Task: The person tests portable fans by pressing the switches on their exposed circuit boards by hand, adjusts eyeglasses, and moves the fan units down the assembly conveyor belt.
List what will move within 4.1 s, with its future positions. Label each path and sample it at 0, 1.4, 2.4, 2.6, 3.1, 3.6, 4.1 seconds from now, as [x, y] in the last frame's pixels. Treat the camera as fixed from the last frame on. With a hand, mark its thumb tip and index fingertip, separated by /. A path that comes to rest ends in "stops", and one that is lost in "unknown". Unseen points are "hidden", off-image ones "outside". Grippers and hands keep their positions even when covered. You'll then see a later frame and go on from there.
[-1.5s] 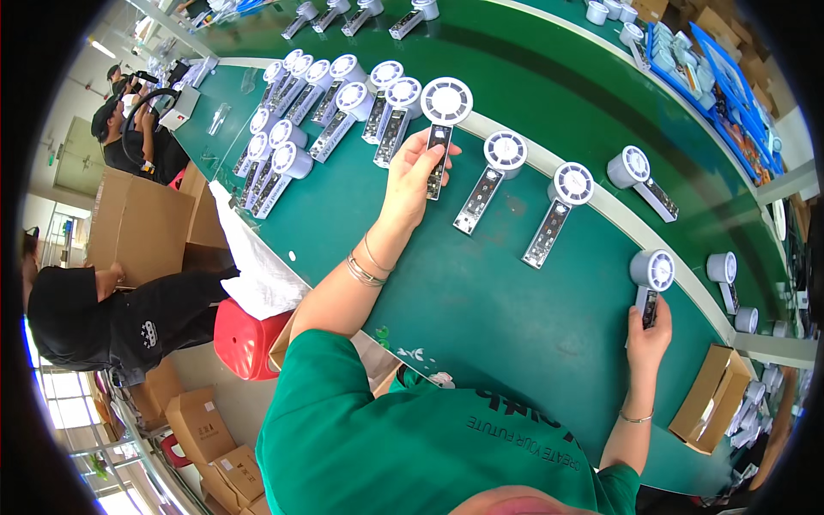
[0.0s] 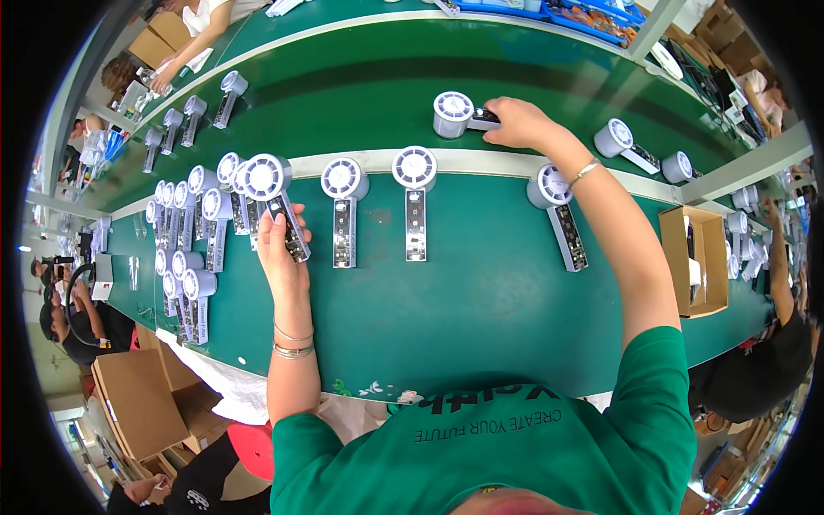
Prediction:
lavender portable fan: [277, 203] [288, 202] [293, 199] stops
lavender portable fan: [469, 117] [490, 214] stops
left hand: [279, 215]/[284, 204] [292, 217]/[299, 200] [297, 217]/[300, 196] stops
right hand: [491, 134]/[491, 119] [500, 232]/[494, 206] stops

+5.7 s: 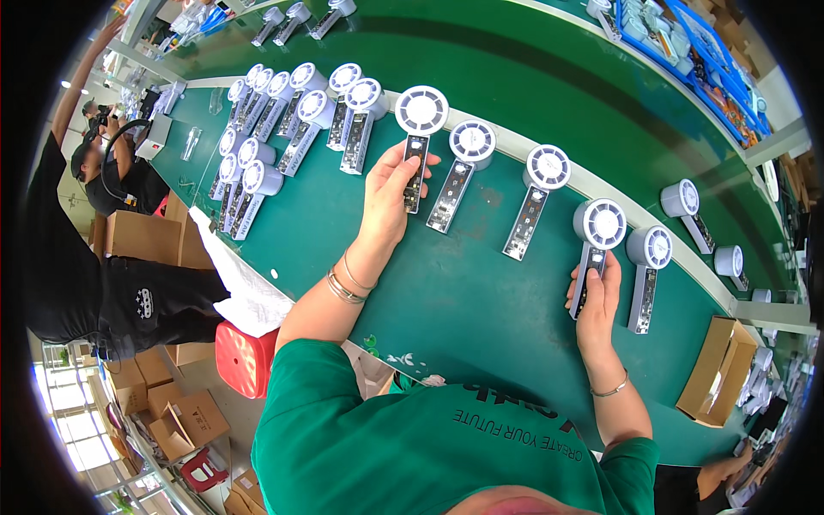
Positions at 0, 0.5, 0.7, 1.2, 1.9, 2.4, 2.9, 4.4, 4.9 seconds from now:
lavender portable fan: [417, 142] [419, 140] [412, 141] [417, 144] [415, 144] [420, 146] [417, 143] [436, 167] [436, 167]
lavender portable fan: [595, 252] [593, 252] [590, 250] [592, 244] [583, 223] [587, 230] [591, 228] [581, 240] [581, 240]
lavender portable fan: [688, 212] [688, 212] [688, 212] [688, 212] [688, 212] [688, 212] [688, 212] [669, 194] [713, 290]
left hand: [414, 158]/[424, 142] [413, 159]/[423, 145] [409, 158]/[420, 148] [420, 160]/[424, 146] [408, 156]/[415, 145] [416, 160]/[422, 145] [418, 160]/[415, 144] [572, 312]/[580, 284] [646, 293]/[629, 274]
right hand: [594, 270]/[598, 246] [590, 269]/[596, 247] [585, 269]/[594, 246] [577, 266]/[594, 243] [578, 243]/[584, 225] [586, 248]/[588, 230] [572, 250]/[591, 230] [661, 204]/[669, 189] [683, 285]/[687, 275]

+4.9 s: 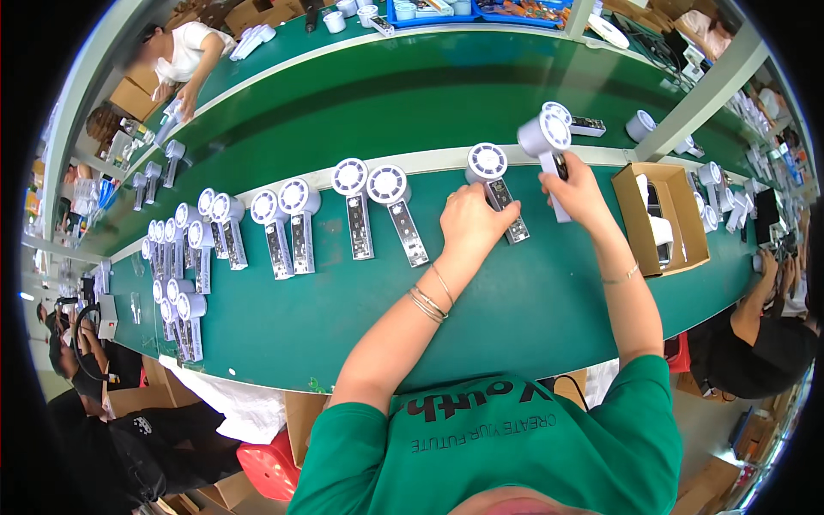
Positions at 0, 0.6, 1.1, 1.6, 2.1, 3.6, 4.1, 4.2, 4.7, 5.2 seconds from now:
lavender portable fan: [496, 188] [482, 184] [466, 188] [480, 185] [481, 186] [500, 208] [606, 184] [604, 193] [588, 236] [588, 236]
lavender portable fan: [551, 154] [550, 195] [525, 192] [544, 199] [546, 198] [563, 191] [579, 158] [594, 178] [640, 181] [671, 197]
left hand: [512, 208]/[487, 204] [480, 198]/[477, 186] [464, 201]/[463, 188] [477, 199]/[475, 186] [478, 201]/[475, 186] [494, 215]/[498, 210] [603, 202]/[589, 178] [584, 195]/[564, 172] [647, 209]/[619, 159] [609, 269]/[613, 235]
right hand: [543, 175]/[546, 165] [560, 209]/[553, 194] [536, 212]/[538, 197] [550, 211]/[548, 196] [550, 211]/[548, 197] [566, 203]/[571, 192] [577, 197]/[588, 163] [592, 216]/[602, 183] [644, 207]/[655, 179] [667, 207]/[677, 200]

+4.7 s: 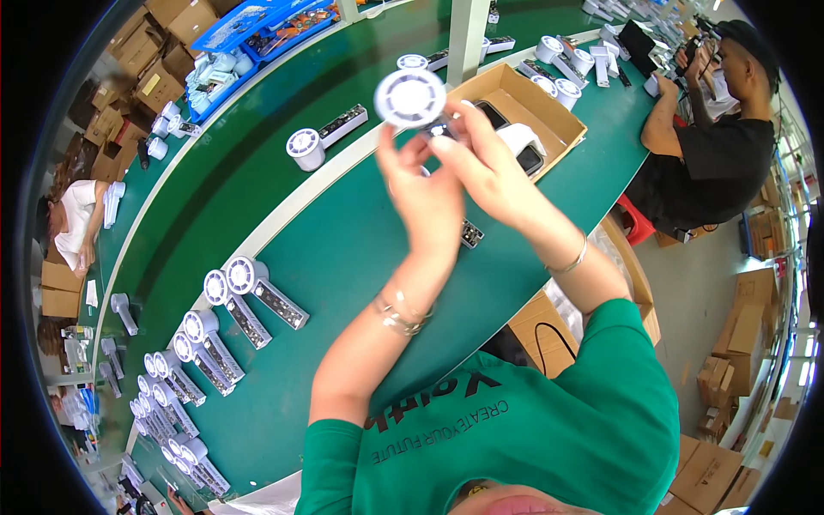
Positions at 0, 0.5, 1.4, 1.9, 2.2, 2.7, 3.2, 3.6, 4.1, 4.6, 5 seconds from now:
lavender portable fan: [431, 124] [517, 100] [381, 194] [304, 252] [299, 246] [312, 234] [311, 239] [312, 238] [309, 243] stops
left hand: [456, 144]/[397, 119] [458, 226]/[445, 190] [373, 237]/[391, 222] [292, 322]/[297, 300] [321, 337]/[319, 317] [224, 451]/[205, 458] [232, 490]/outside [256, 489]/outside [273, 483]/outside [268, 486]/outside [291, 513]/outside
right hand: [438, 150]/[450, 108] [518, 113]/[526, 99] [381, 215]/[383, 194] [318, 261]/[309, 247] [316, 258]/[307, 234] [331, 245]/[322, 219] [331, 251]/[319, 224] [329, 251]/[318, 225] stops

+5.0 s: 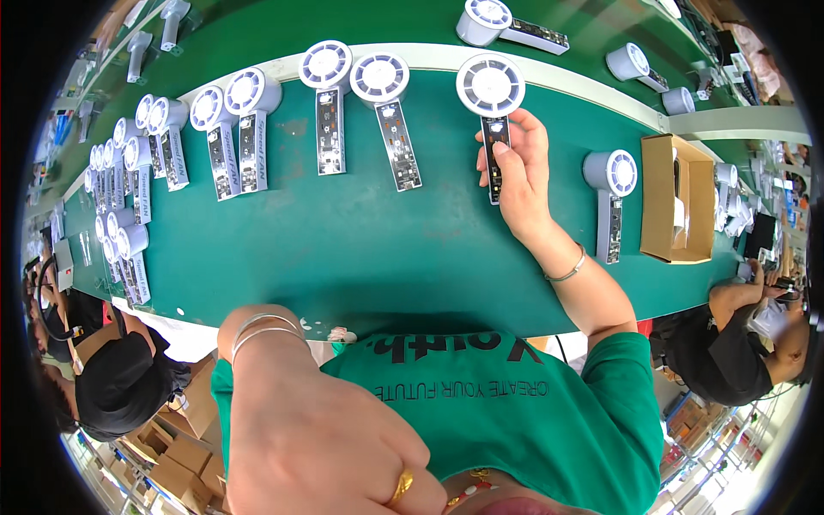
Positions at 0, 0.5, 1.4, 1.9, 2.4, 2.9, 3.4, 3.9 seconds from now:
lavender portable fan: [494, 121] [496, 119] [462, 141] stops
rimless eyeglasses with black arms: hidden hidden hidden hidden [476, 480] [600, 295] [547, 301] [543, 289]
right hand: [498, 146]/[505, 112] [501, 143]/[507, 109] [518, 148]/[535, 105] [740, 435]/[749, 407] [602, 483]/[620, 444] [614, 306]/[622, 290] [606, 254]/[610, 250] [611, 249]/[616, 242]

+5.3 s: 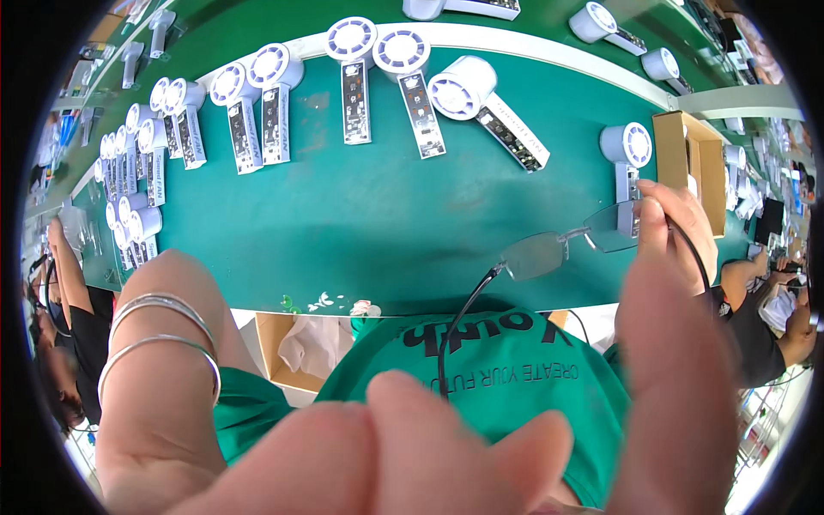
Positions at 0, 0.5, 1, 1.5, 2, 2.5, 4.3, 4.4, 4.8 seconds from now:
lavender portable fan: [451, 4] [451, 4] [451, 4] [451, 4] [451, 4] [451, 4] [451, 4] [451, 4] outside
left hand: [267, 366]/[274, 285] [267, 382]/[258, 295] [260, 397]/[233, 297] [269, 420]/[232, 310] [291, 470]/[234, 362] [405, 359]/[386, 273] unknown
right hand: [644, 196]/[647, 187] [644, 192]/[646, 184] [650, 187]/[650, 177] [647, 187]/[647, 175] [645, 181]/[648, 171] [695, 180]/[695, 154] [703, 70]/[702, 29] outside [407, 19]/[417, 6]

